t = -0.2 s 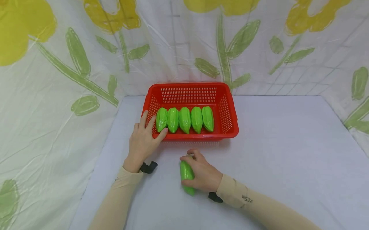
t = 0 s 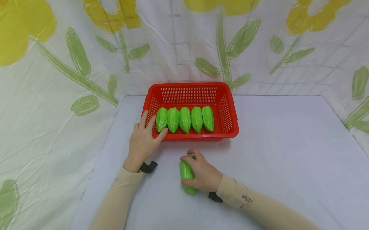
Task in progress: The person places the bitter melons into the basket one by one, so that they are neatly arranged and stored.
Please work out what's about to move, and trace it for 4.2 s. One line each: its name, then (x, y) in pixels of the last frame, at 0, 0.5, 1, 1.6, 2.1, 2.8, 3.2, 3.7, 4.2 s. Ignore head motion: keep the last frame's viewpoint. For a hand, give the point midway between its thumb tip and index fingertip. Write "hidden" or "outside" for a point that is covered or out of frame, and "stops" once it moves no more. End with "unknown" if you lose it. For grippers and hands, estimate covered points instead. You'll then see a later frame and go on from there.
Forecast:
green bitter melon: (187, 175) (190, 174) (197, 168) (210, 144) (216, 119) (215, 111) (215, 112) (217, 115) hidden
right hand: (179, 171) (181, 169) (187, 164) (201, 137) (207, 114) (206, 105) (205, 106) (208, 109) unknown

